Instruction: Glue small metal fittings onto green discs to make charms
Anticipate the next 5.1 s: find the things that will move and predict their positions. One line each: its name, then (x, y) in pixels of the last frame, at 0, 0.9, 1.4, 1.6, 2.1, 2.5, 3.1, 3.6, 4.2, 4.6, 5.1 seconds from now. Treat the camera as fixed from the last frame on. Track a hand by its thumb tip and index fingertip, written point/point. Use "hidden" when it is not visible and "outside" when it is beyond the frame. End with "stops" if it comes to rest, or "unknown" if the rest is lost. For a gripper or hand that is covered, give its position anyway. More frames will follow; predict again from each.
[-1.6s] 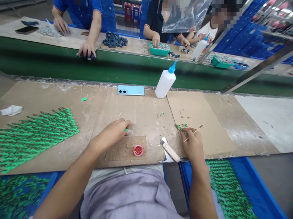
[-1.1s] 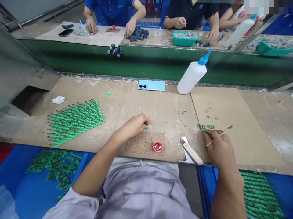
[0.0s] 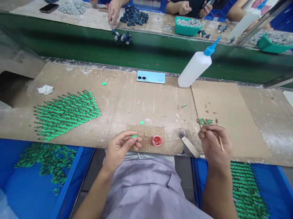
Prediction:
thin wooden brush: (219, 136) (185, 137) (173, 137) (170, 137) (183, 138) (171, 140) (175, 153) (173, 152) (164, 164) (188, 154) (170, 139)
green disc: (134, 136) (140, 145) (145, 147) (145, 147) (148, 149) (145, 146) (150, 153) (149, 153) (149, 155) (150, 154) (147, 152)
left hand: (138, 138)/(137, 134) (146, 147)/(144, 146) (149, 151)/(149, 145) (149, 150)/(148, 144) (151, 152)/(152, 147) (148, 150)/(149, 144) (151, 156)/(154, 150) (151, 157)/(154, 151) (150, 157)/(156, 153) (152, 157)/(154, 151) (149, 155)/(150, 149)
right hand: (206, 130)/(207, 129) (179, 137)/(175, 139) (165, 137)/(163, 143) (162, 137)/(162, 143) (173, 139)/(168, 139) (163, 140)/(160, 143) (163, 154)/(159, 155) (162, 153)/(158, 155) (153, 160)/(157, 169) (173, 152)/(167, 152) (161, 139)/(157, 145)

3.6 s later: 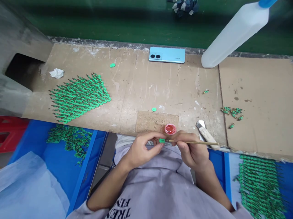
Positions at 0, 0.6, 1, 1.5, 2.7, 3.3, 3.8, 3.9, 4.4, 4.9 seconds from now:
thin wooden brush: (191, 142) (180, 154) (214, 146) (187, 127) (189, 130) (197, 138) (186, 135) (184, 136) (176, 144) (231, 127)
right hand: (178, 143)/(173, 144) (167, 149)/(170, 157) (193, 142)/(185, 141) (175, 127)/(171, 133) (177, 130)/(171, 132) (182, 139)/(176, 140) (171, 137)/(168, 141) (171, 136)/(167, 141) (165, 145)/(168, 152) (225, 119)/(226, 119)

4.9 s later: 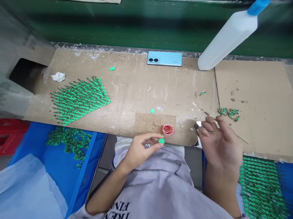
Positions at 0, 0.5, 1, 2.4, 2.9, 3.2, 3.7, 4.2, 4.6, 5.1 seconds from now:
thin wooden brush: (226, 128) (216, 131) (194, 150) (186, 153) (184, 153) (184, 153) (183, 153) (184, 154) (192, 155) (190, 154)
green disc: (161, 141) (162, 141) (167, 147) (166, 158) (166, 158) (166, 158) (166, 158) (164, 158) (165, 163) (167, 165)
small green and bronze fitting: hidden (194, 129) (174, 145) (168, 153) (167, 153) (167, 153) (167, 153) (166, 152) (169, 156) (169, 159)
left hand: (163, 146)/(164, 139) (163, 141)/(164, 138) (172, 151)/(170, 144) (166, 157)/(165, 161) (164, 156)/(163, 163) (163, 156)/(162, 164) (162, 155)/(162, 164) (161, 154)/(160, 165) (165, 162)/(159, 167) (167, 162)/(162, 167)
right hand: (220, 120)/(221, 120) (196, 127)/(206, 126) (176, 143)/(178, 143) (170, 151)/(167, 151) (169, 151)/(165, 149) (168, 151)/(164, 148) (167, 150)/(164, 148) (166, 151)/(164, 148) (172, 151)/(168, 150) (169, 154)/(171, 156)

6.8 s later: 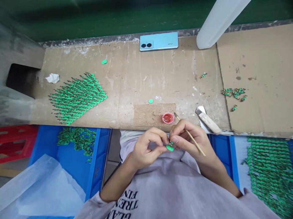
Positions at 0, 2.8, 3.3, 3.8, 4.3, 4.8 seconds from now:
thin wooden brush: (190, 135) hidden hidden (204, 119) (234, 134) (245, 110)
green disc: (170, 148) (87, 81) (87, 82) hidden hidden hidden
small green and bronze fitting: (171, 143) (84, 78) (83, 77) hidden hidden hidden
left hand: (171, 149)/(162, 149) (84, 78)/(84, 77) (83, 78)/(83, 77) (75, 61)/(82, 65) (148, 99)/(152, 100) (146, 100)/(149, 101)

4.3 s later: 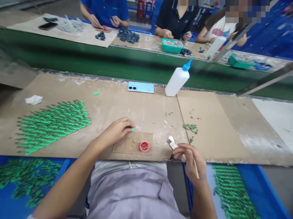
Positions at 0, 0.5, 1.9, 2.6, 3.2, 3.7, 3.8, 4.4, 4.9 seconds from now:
thin wooden brush: (194, 163) (202, 142) (170, 144) (161, 142) (157, 143) (163, 141) (164, 141) (164, 145) (163, 158)
green disc: (133, 130) (133, 129) (132, 151) (135, 155) (138, 156) (138, 156) (138, 156) (138, 157) (139, 160)
left hand: (132, 129)/(135, 130) (130, 129)/(132, 131) (135, 154)/(133, 149) (138, 157)/(136, 154) (140, 159)/(139, 154) (140, 159)/(140, 154) (140, 160)/(140, 154) (141, 160)/(139, 155) (143, 165)/(137, 160)
right hand: (186, 149)/(177, 146) (190, 138)/(191, 139) (163, 140)/(163, 139) (152, 142)/(151, 147) (147, 143)/(148, 150) (155, 141)/(152, 145) (155, 141)/(153, 146) (155, 145)/(151, 150) (148, 161)/(144, 162)

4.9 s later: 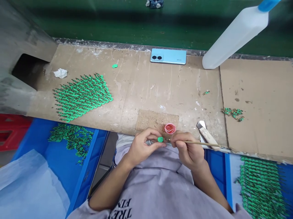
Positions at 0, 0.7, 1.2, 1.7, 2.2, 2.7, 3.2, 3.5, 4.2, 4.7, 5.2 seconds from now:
thin wooden brush: (197, 143) (186, 162) (220, 144) (212, 144) (207, 136) (191, 127) (187, 127) (196, 130) (182, 132) (189, 127) (199, 144)
green disc: (160, 139) (162, 141) (160, 137) (161, 136) (158, 135) (155, 134) (156, 131) (157, 133) (157, 134) (158, 135) (162, 141)
small green and bronze fitting: hidden hidden (197, 147) (191, 148) hidden hidden hidden hidden hidden hidden hidden
left hand: (166, 145)/(160, 139) (163, 144)/(163, 142) (168, 140)/(163, 135) (167, 139)/(167, 132) (163, 138)/(163, 132) (160, 136)/(160, 130) (159, 134)/(159, 129) (161, 137)/(160, 131) (161, 137)/(160, 131) (163, 139)/(161, 133) (169, 145)/(166, 139)
right hand: (176, 143)/(170, 143) (165, 154)/(166, 155) (207, 141)/(192, 140) (199, 142)/(178, 137) (188, 135)/(184, 135) (179, 124)/(176, 132) (175, 124)/(172, 131) (180, 126)/(176, 132) (169, 131)/(170, 134) (183, 126)/(179, 131) (178, 143)/(175, 145)

